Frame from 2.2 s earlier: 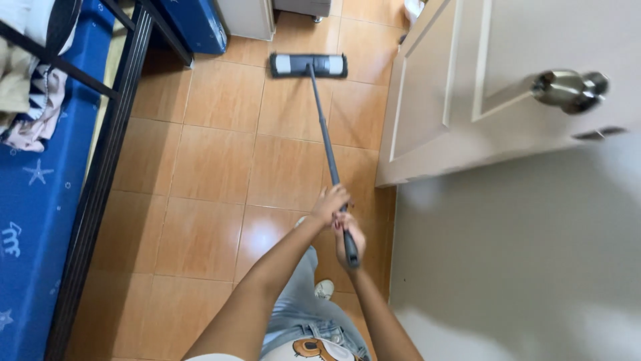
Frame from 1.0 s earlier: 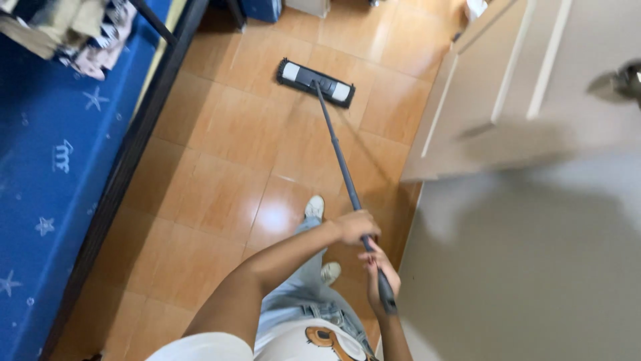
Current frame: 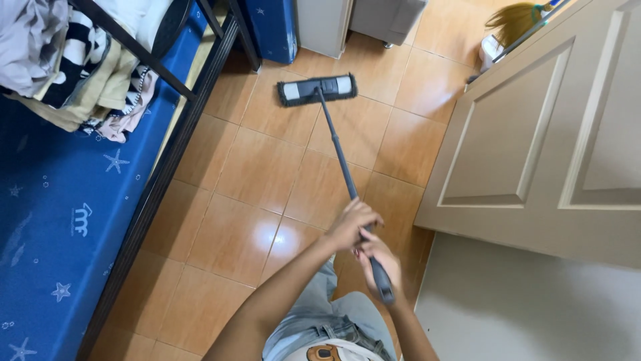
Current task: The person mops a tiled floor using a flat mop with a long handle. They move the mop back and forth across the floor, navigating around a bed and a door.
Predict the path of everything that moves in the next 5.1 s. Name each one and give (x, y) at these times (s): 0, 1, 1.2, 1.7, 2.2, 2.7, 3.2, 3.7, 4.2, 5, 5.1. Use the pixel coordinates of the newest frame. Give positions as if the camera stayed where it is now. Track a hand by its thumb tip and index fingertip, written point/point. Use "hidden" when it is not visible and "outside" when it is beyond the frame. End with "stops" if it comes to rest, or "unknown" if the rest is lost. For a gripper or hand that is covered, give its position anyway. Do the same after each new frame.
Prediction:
flat mop with long gray handle: (338, 146) (371, 298) (385, 346) (350, 275) (291, 167) (310, 212) outside (361, 350) (285, 260) (336, 359) outside
left hand: (372, 235)/(380, 224) outside outside outside/(430, 358) (331, 224)/(335, 217) (356, 273)/(362, 265) outside outside (353, 307)/(354, 292) outside outside
right hand: (360, 253)/(364, 256) outside outside outside (322, 251)/(324, 252) (356, 310)/(357, 311) outside outside (357, 341)/(350, 330) outside outside

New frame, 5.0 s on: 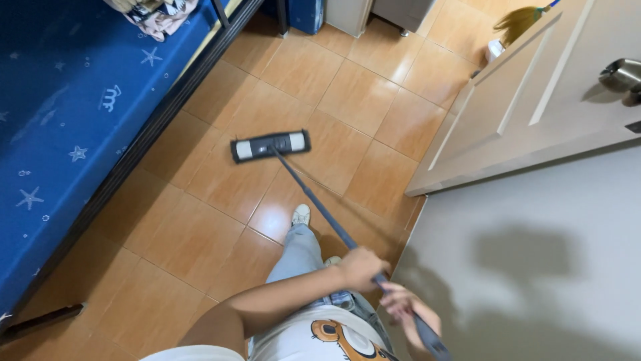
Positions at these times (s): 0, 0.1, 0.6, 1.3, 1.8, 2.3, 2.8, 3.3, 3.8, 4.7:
flat mop with long gray handle: (314, 200) (320, 207) (279, 148) (252, 115) (322, 198) (318, 183) (252, 98) (262, 106) (358, 208) (337, 146)
left hand: (380, 285)/(384, 274) (391, 295)/(398, 285) (344, 216)/(351, 208) (304, 173)/(307, 166) (415, 280)/(425, 267) (401, 263)/(407, 253) (305, 152)/(307, 141) (314, 166)/(318, 162) (447, 313)/(466, 308) (390, 229)/(394, 225)
right hand: (397, 306)/(389, 302) (424, 319)/(403, 317) (349, 223)/(339, 223) (299, 183)/(298, 186) (434, 308)/(432, 310) (421, 269)/(414, 283) (292, 160)/(288, 160) (305, 173)/(306, 174) (504, 356)/(485, 354) (437, 264)/(409, 259)

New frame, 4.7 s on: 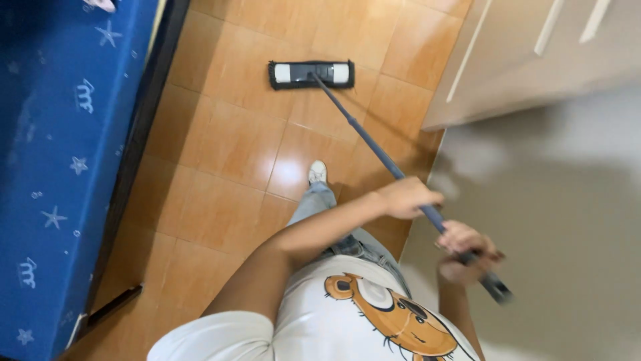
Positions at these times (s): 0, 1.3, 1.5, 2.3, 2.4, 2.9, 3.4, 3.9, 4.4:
flat mop with long gray handle: (361, 130) outside outside (321, 127) (334, 160) (368, 299) (331, 247) (264, 179) (317, 250)
left hand: (431, 212)/(434, 207) (305, 85)/(314, 55) (304, 51)/(311, 24) (361, 179)/(374, 162) (384, 212)/(394, 192) outside (403, 337)/(412, 335) (304, 220)/(314, 210) (349, 296)/(365, 294)
right hand: (493, 260)/(459, 251) (282, 75)/(282, 73) (281, 43)/(282, 45) (364, 217)/(364, 218) (387, 254)/(386, 254) outside outside (277, 287)/(279, 288) outside

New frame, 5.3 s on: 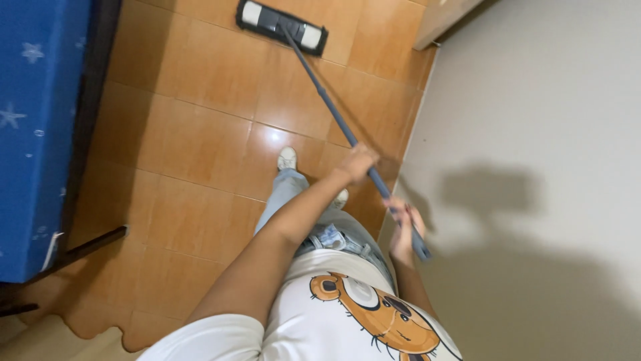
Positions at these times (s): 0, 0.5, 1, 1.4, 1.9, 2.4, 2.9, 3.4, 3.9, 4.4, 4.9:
flat mop with long gray handle: (327, 100) (292, 73) (298, 159) (239, 97) (197, 56) (296, 145) (347, 183) (232, 135) (160, 129) (245, 206) (354, 307)
left hand: (368, 173)/(375, 166) (334, 123)/(336, 121) (372, 219)/(351, 216) (297, 153)/(300, 148) (255, 116)/(259, 115) (381, 194)/(384, 188) (430, 241)/(428, 237) (302, 174)/(308, 168) (230, 170)/(232, 168) (303, 248)/(307, 244) outside
right hand: (406, 211)/(397, 217) (350, 159)/(347, 161) (385, 276)/(386, 276) (299, 201)/(299, 204) (251, 153)/(250, 153) (430, 242)/(427, 242) (527, 298)/(494, 293) (320, 209)/(313, 214) (215, 224)/(213, 227) (302, 327)/(301, 330) outside

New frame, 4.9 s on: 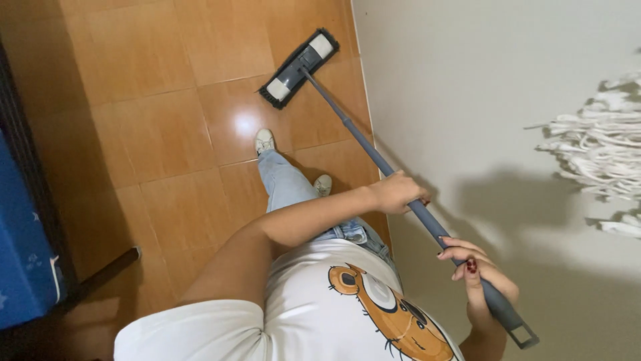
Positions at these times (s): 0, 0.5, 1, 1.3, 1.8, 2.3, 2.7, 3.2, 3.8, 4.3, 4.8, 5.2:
flat mop with long gray handle: (354, 130) (317, 72) (291, 3) (340, 70) (390, 153) (351, 51) outside (378, 114) (389, 168) (331, 113) (322, 149) (359, 238)
left hand: (414, 206)/(423, 203) (348, 158)/(356, 156) (324, 89)/(329, 83) (373, 154)/(388, 151) (418, 242)/(425, 236) (371, 126)/(384, 123) (335, 70)/(343, 63) (403, 200)/(405, 190) (417, 239)/(422, 239) (351, 170)/(357, 167) (341, 202)/(352, 199) (387, 296)/(398, 298)
right hand: (471, 260)/(458, 277) (366, 198)/(362, 203) (324, 107)/(321, 117) (402, 193)/(393, 199) (483, 296)/(466, 303) (407, 153)/(402, 159) (338, 101)/(345, 100) (448, 258)/(450, 255) (493, 307)/(472, 300) (346, 229)/(347, 228) (345, 287)/(341, 282) outside

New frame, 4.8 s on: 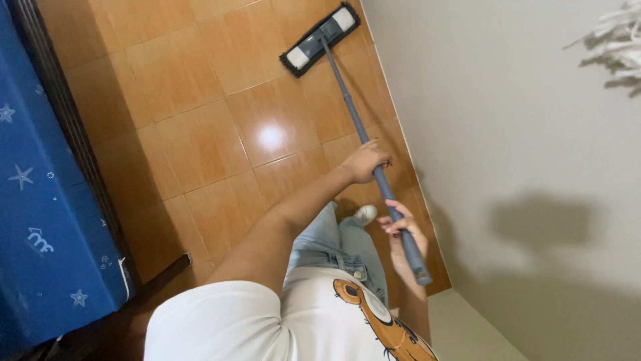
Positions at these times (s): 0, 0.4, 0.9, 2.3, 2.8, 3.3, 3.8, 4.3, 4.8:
flat mop with long gray handle: (352, 109) (399, 192) (433, 283) (348, 136) (394, 259) (405, 290) (328, 229) (278, 206) (324, 334)
left hand: (376, 167)/(387, 162) (436, 254)/(448, 254) outside (367, 184)/(373, 187) (440, 322)/(453, 320) (443, 351)/(447, 348) (357, 266)/(366, 260) (306, 234)/(311, 229) outside
right hand: (393, 230)/(389, 228) (490, 332)/(468, 329) outside (378, 239)/(381, 246) outside outside outside/(381, 360) (287, 326)/(286, 325) outside

